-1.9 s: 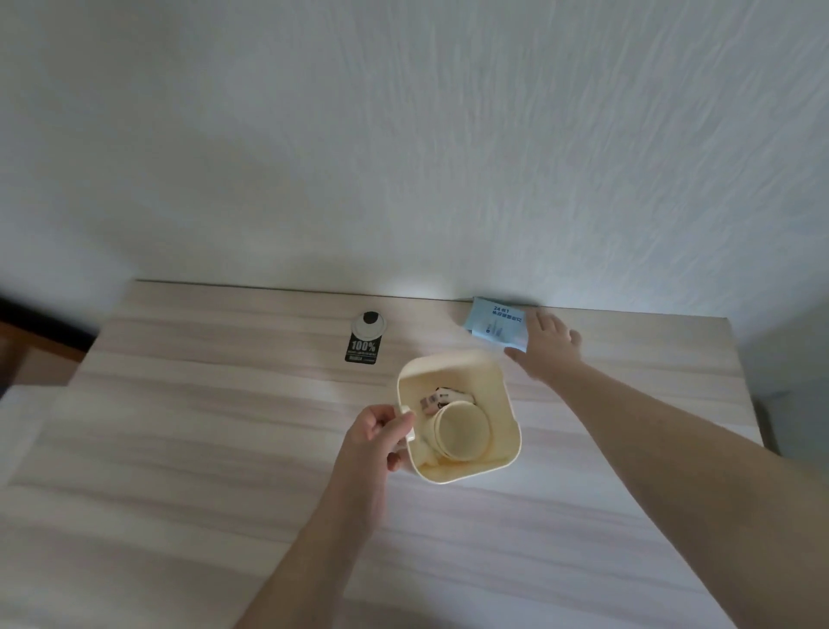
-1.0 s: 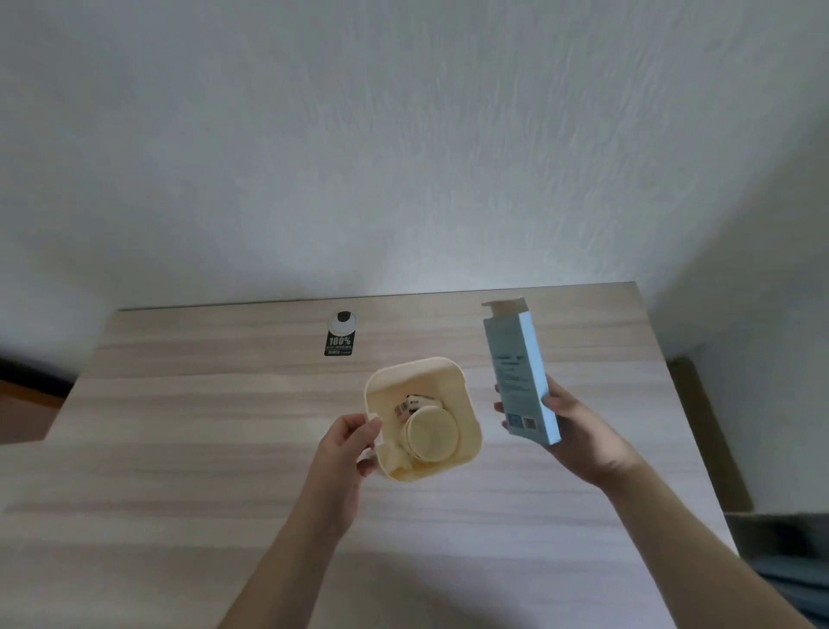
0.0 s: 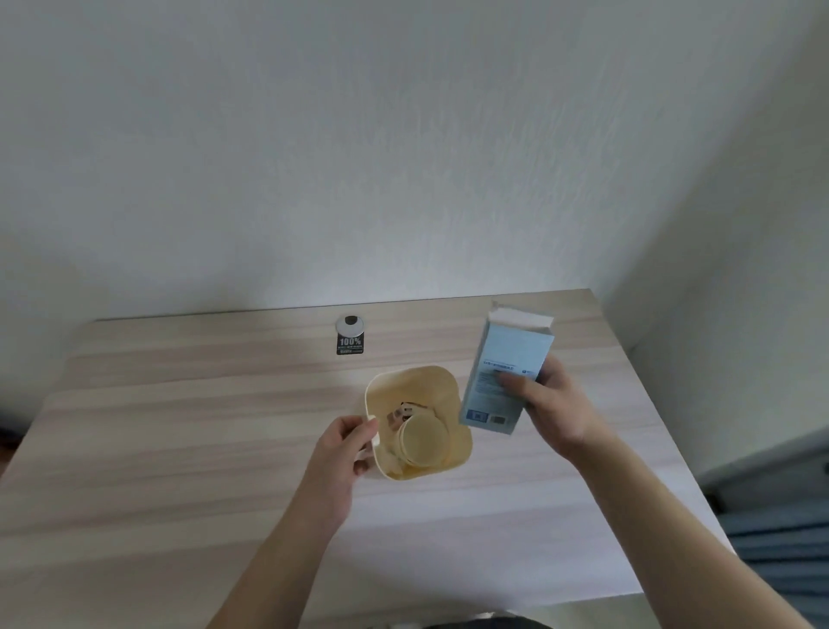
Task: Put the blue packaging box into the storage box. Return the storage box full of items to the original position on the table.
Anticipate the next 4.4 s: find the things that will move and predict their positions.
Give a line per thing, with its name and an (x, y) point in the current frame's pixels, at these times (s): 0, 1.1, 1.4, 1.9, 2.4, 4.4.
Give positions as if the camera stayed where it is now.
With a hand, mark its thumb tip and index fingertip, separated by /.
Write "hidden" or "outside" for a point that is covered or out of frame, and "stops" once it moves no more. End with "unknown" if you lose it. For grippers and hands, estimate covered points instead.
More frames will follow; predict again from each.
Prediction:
light blue packaging box: (505, 374) (409, 421) (402, 431) (391, 462) (374, 485) (514, 514)
cream plastic storage box: (418, 423) (420, 443) (418, 452) (404, 477) (394, 494) (517, 559)
left hand: (378, 423)/(374, 425) (383, 436)/(379, 438) (379, 442)/(373, 445) (364, 467)/(357, 468) (353, 483)/(348, 485) (434, 556)/(454, 538)
right hand: (501, 374)/(489, 357) (432, 436)/(424, 390) (420, 440)/(421, 411) (410, 475)/(422, 455) (398, 507)/(390, 479) outside/(542, 479)

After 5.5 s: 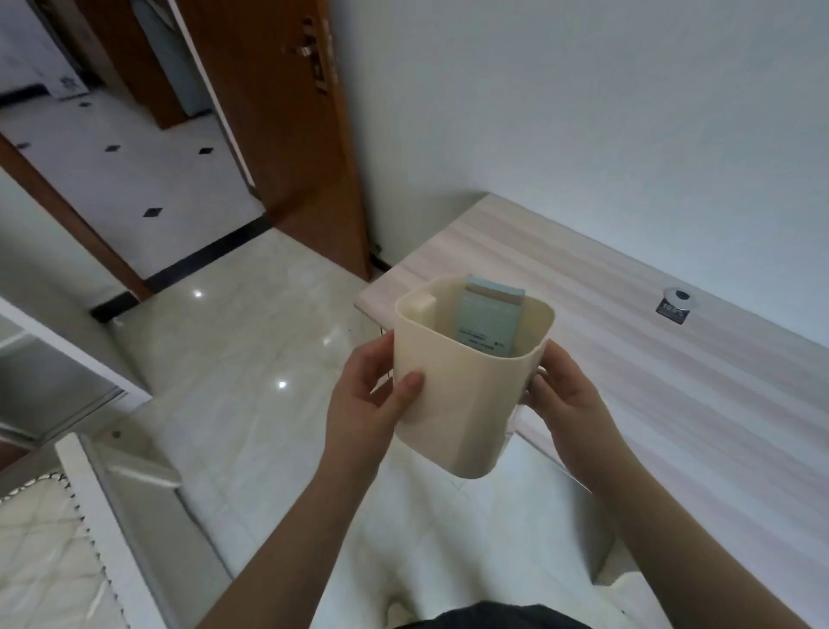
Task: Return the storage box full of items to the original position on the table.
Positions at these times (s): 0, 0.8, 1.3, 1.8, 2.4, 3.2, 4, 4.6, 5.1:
light blue packaging box: (488, 320) (383, 225) (316, 180) (170, 155) (231, 109) (292, 89) (394, 107) (479, 161) (509, 180)
cream plastic storage box: (469, 376) (372, 280) (311, 237) (177, 206) (228, 154) (278, 113) (375, 117) (457, 164) (491, 180)
left hand: (423, 375)/(400, 336) (354, 298)/(314, 253) (291, 247)/(258, 220) (156, 215)/(130, 198) (207, 156)/(196, 139) (257, 115)/(262, 101) (349, 118)/(377, 107) (431, 173)/(455, 161) (464, 162)/(498, 173)
right hand: (522, 372)/(514, 341) (417, 272)/(417, 242) (340, 238)/(348, 202) (208, 207)/(215, 173) (249, 152)/(266, 132) (292, 127)/(313, 106) (376, 125)/(397, 116) (456, 170)/(479, 164) (486, 197)/(507, 189)

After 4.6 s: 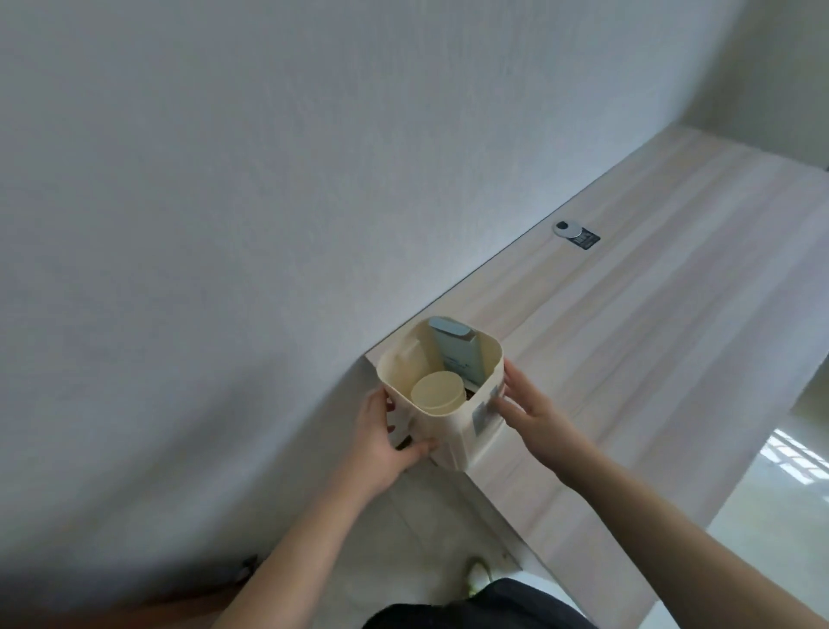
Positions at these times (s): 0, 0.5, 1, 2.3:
light blue packaging box: (459, 351) (497, 320) (477, 312) (434, 284)
cream plastic storage box: (440, 389) (478, 345) (462, 333) (422, 304)
left hand: (440, 442)/(397, 389) (459, 375)/(445, 332) (433, 353)/(430, 319) (363, 315)/(397, 327)
right hand: (489, 394)/(487, 353) (515, 362)/(519, 328) (502, 351)/(500, 327) (458, 309)/(455, 308)

